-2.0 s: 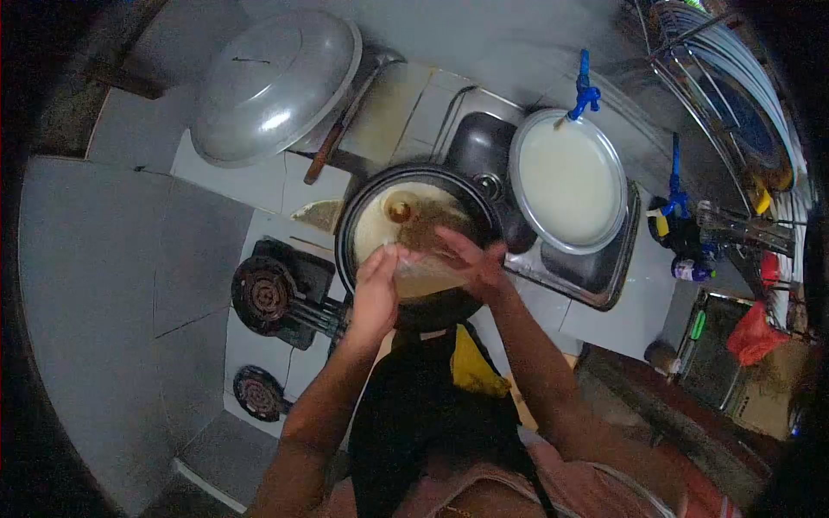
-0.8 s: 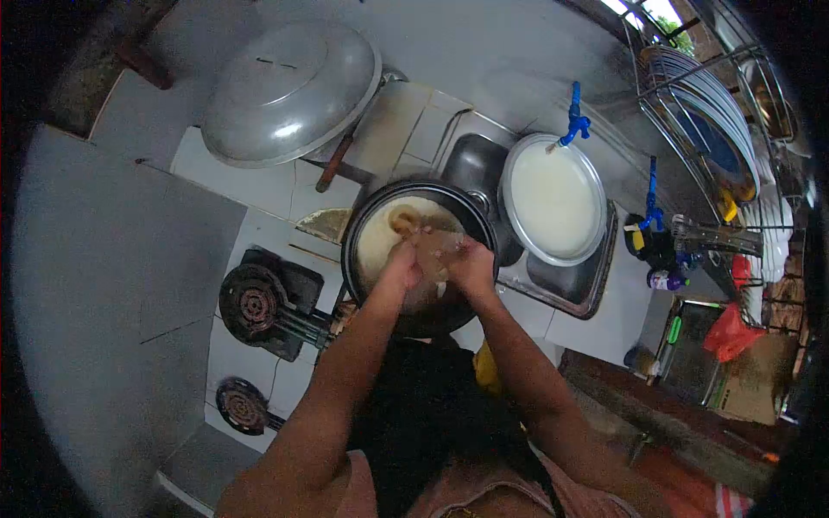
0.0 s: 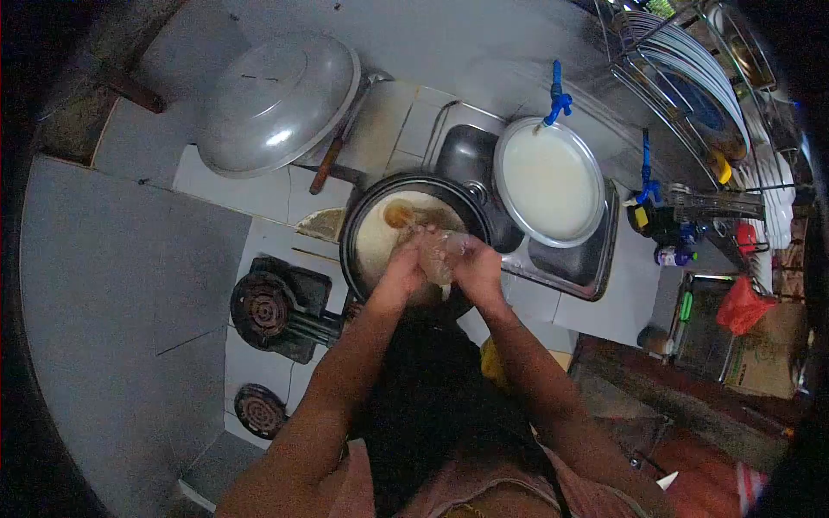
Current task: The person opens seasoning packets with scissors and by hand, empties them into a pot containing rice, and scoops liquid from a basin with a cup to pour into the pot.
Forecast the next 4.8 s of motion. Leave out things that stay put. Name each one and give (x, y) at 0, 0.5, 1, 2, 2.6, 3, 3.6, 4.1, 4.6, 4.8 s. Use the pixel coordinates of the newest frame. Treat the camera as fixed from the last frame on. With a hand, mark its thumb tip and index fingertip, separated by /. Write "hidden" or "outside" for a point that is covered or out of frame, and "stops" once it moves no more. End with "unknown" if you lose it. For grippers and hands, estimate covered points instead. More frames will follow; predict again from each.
clear plastic bag of brown seasoning: (440, 255) (441, 256) (440, 257) (432, 249) (722, 317) (792, 286) (762, 223) (758, 225) hidden hidden
left hand: (420, 223)/(435, 224) (420, 221)/(435, 224) (420, 221)/(435, 223) (418, 217)/(426, 219) (749, 291)/(736, 287) (809, 276)/(805, 266) (778, 218)/(773, 213) (773, 223)/(770, 212) (689, 333)/(690, 322) (473, 272)/(445, 257)
right hand: (447, 251)/(453, 239) (449, 253)/(453, 240) (445, 252)/(452, 239) (435, 254)/(444, 238) (604, 339)/(599, 324) (653, 388)/(650, 386) (578, 428)/(570, 426) (598, 402)/(593, 401) (619, 370)/(612, 370) (603, 375)/(597, 376)

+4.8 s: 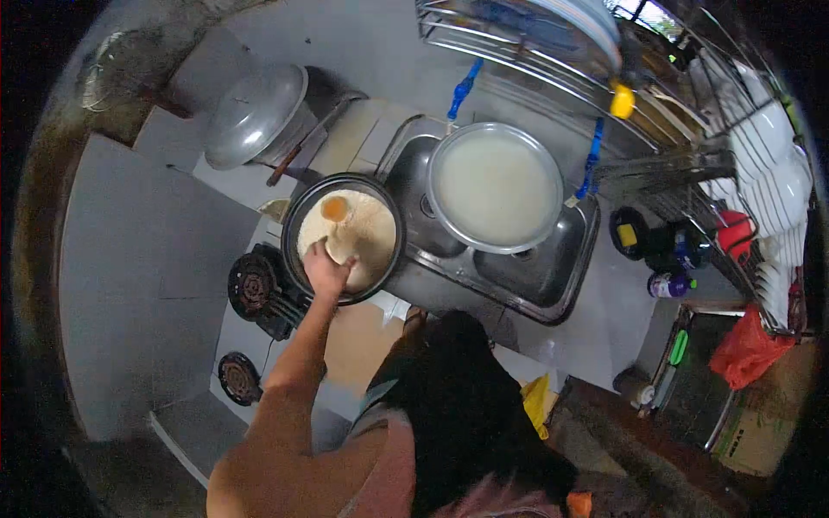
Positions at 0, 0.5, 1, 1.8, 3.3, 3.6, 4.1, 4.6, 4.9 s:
small clear plastic cup: (335, 208) hidden hidden (331, 228) hidden hidden (340, 224) stops
left hand: (358, 253)/(330, 235) (410, 209)/(388, 185) unknown
right hand: (545, 411)/(540, 412) (506, 430)/(514, 432) unknown

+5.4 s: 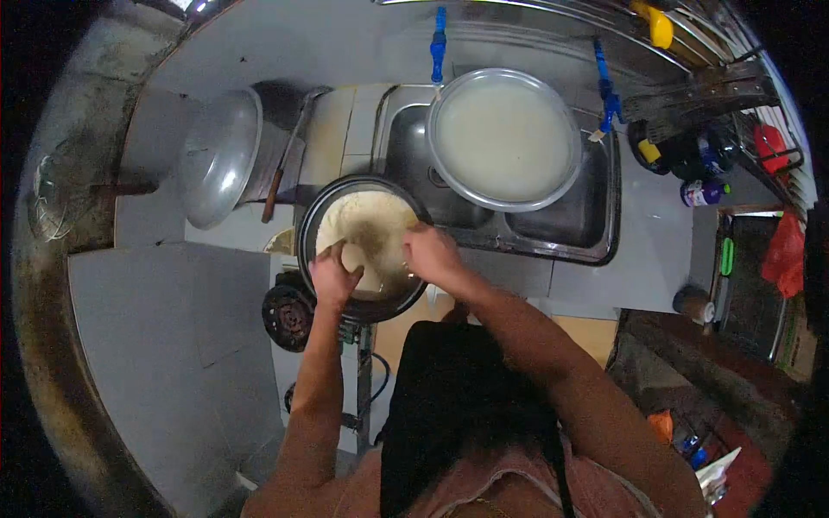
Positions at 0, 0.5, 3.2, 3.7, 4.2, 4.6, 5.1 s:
small clear plastic cup: (351, 256) (506, 211) hidden hidden hidden hidden hidden
left hand: (358, 263)/(342, 233) (505, 232)/(510, 177) unknown
right hand: (407, 248)/(410, 241) (588, 312)/(592, 313) unknown

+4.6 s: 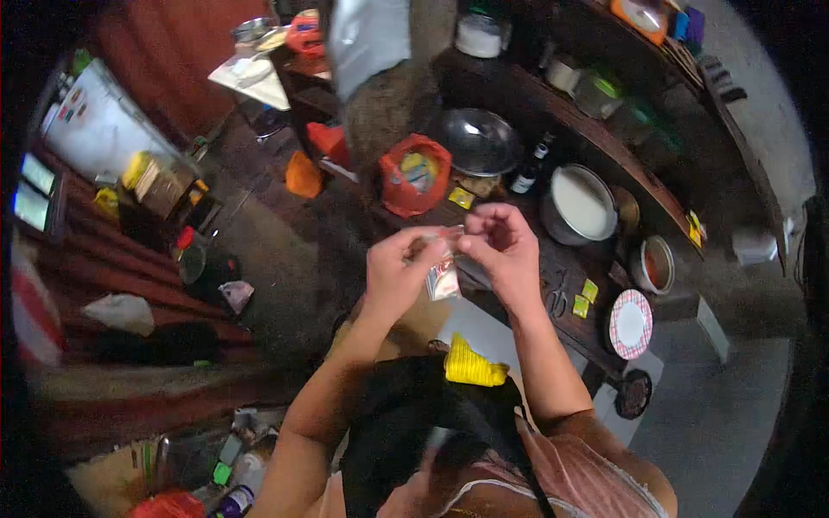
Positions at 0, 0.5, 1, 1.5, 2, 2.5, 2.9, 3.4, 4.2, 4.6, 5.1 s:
red and clear seasoning sachets: (443, 267) (208, 404) (211, 494) outside (701, 281) (681, 213) (614, 200) (592, 156) (551, 109) (478, 103) (421, 115)
metal scissors: (557, 297) (557, 297) (557, 297) (557, 297) (558, 295) (559, 293) (560, 292) (569, 254) (545, 199) (482, 173) (435, 161)
left hand: (444, 243)/(443, 225) (287, 298)/(291, 283) (326, 338)/(316, 308) (337, 299)/(346, 261) (549, 259)/(549, 237) (579, 246)/(579, 239) (552, 233)/(555, 231) (541, 208)/(543, 210) (520, 185)/(523, 187) (459, 167)/(462, 168) (413, 164)/(415, 168)
right hand: (465, 238)/(479, 212) (328, 293)/(312, 284) (331, 332)/(334, 319) (499, 296)/(501, 293) (564, 260)/(567, 256) (601, 244)/(599, 246) (555, 298)/(564, 302) (563, 269)/(564, 266) (535, 215)/(553, 222) (476, 190)/(495, 190) (426, 172)/(436, 174)

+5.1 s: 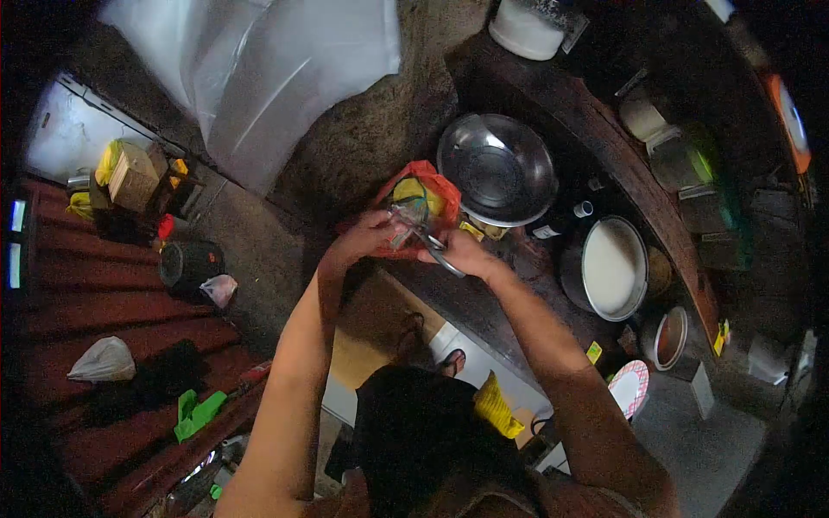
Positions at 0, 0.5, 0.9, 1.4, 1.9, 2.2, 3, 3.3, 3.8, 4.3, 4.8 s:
red and clear seasoning sachets: (402, 229) (400, 233) (483, 282) (609, 455) outside outside outside outside outside outside hidden
metal scissors: (430, 243) (439, 242) (544, 343) (547, 348) stops
left hand: (401, 225)/(405, 225) (399, 226)/(403, 226) (489, 278)/(493, 274) (609, 452)/(616, 447) outside outside outside outside outside outside outside
right hand: (417, 254)/(432, 243) (428, 250)/(448, 248) (538, 345)/(549, 351) (607, 472)/(615, 449) outside outside outside outside outside outside outside

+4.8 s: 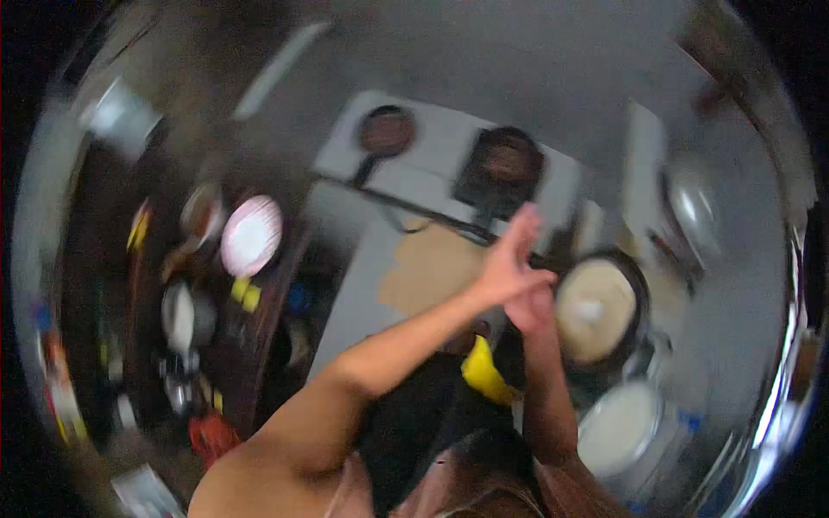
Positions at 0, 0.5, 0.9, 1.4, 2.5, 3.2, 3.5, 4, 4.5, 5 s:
yellow-green seasoning sachets: (245, 293) (245, 293) (248, 293) (237, 286) (172, 422) (171, 423) (169, 427) (168, 424) (171, 431) (157, 435)
left hand: (546, 271)/(530, 207) (242, 317)/(252, 319) (230, 371)/(237, 376) (219, 349)/(224, 353) (167, 423)/(168, 420) (157, 438)/(154, 432) (163, 426)/(165, 424) (160, 426)/(162, 425) (164, 431)/(166, 428) (172, 441)/(169, 435)
right hand: (529, 262)/(516, 243) (271, 310)/(277, 303) (252, 300)/(253, 287) (235, 285)/(237, 276) (160, 419)/(159, 415) (159, 417)/(159, 415) (156, 422)/(156, 419) (156, 419)/(156, 416) (159, 432)/(157, 429) (145, 430)/(145, 428)

